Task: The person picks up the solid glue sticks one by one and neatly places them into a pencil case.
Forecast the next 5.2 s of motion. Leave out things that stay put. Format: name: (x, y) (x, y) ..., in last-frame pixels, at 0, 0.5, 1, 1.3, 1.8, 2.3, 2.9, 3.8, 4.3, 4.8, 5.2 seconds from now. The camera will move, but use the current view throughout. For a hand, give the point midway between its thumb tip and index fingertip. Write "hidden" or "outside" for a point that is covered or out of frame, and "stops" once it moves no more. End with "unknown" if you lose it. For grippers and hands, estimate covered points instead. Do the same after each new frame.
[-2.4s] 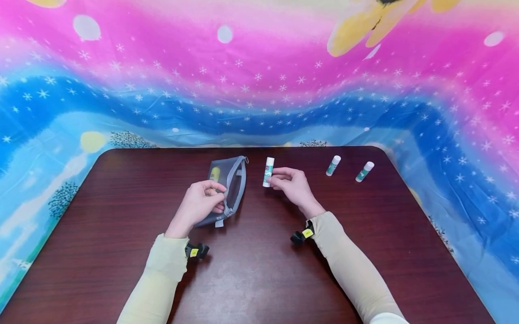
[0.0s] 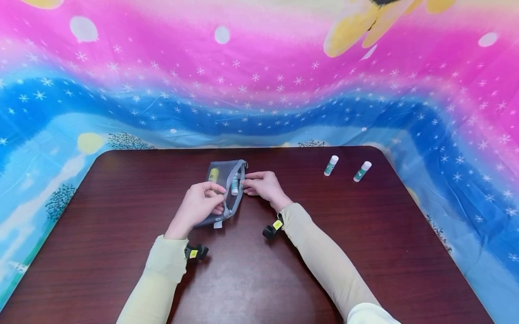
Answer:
white and green glue stick: (235, 184) (220, 178) stops
right hand: (245, 179) (245, 179) (247, 178) (249, 177) (254, 176) (263, 174) (272, 171) (285, 170) (299, 169) (310, 168) (317, 168)

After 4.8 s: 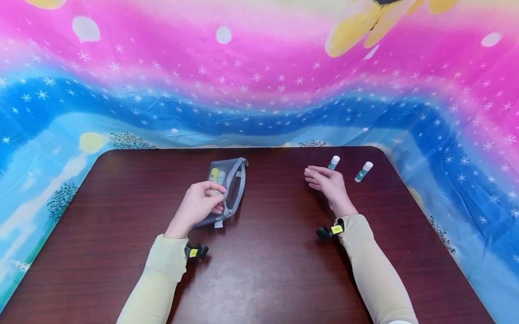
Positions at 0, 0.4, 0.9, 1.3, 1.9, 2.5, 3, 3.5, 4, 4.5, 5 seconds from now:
right hand: (312, 168) (318, 168) (328, 169) (334, 169) (340, 169) (341, 168) (338, 167) stops

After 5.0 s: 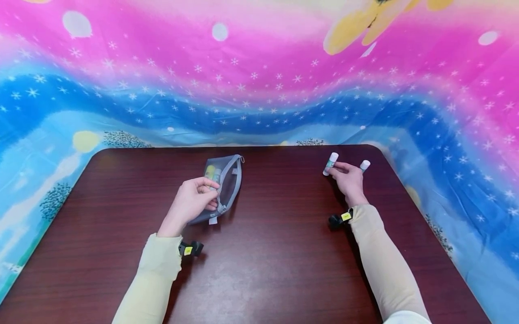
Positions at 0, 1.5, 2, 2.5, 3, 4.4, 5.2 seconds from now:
white and green glue stick: (330, 164) (311, 161) (303, 159) (294, 162) (287, 164) (277, 166) (268, 166)
right hand: (333, 166) (314, 162) (305, 162) (296, 164) (289, 166) (278, 168) (270, 168)

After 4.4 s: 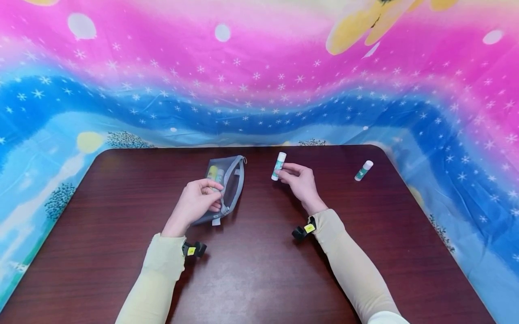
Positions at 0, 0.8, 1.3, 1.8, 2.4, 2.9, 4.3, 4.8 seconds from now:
white and green glue stick: (279, 167) (270, 166) (266, 168) (262, 170) (256, 172) (253, 174) (244, 176) (242, 177)
right hand: (281, 168) (273, 168) (268, 170) (264, 172) (259, 173) (255, 175) (245, 178) (244, 178)

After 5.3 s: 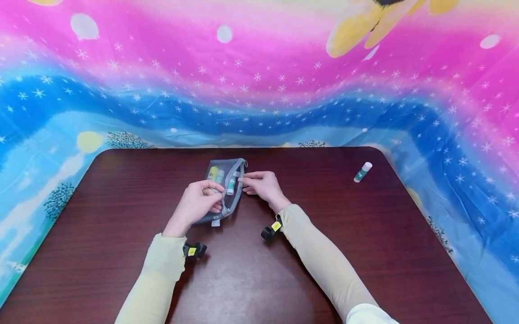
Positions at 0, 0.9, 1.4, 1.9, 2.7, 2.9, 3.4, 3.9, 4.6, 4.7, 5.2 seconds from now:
right hand: (243, 178) (248, 176) (251, 174) (259, 173) (272, 170) (274, 169) (283, 166) (290, 164) (299, 162) (300, 162) (309, 161)

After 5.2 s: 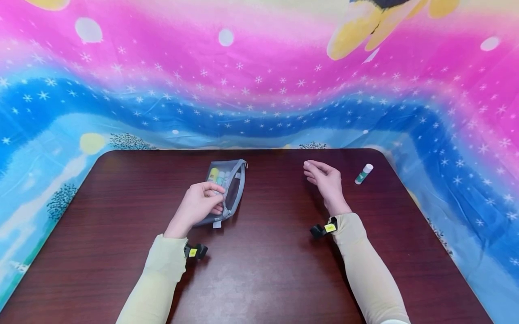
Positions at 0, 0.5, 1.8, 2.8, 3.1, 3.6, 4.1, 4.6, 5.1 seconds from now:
right hand: (310, 162) (320, 162) (341, 169) (355, 174) (359, 176) (365, 178) (370, 179) stops

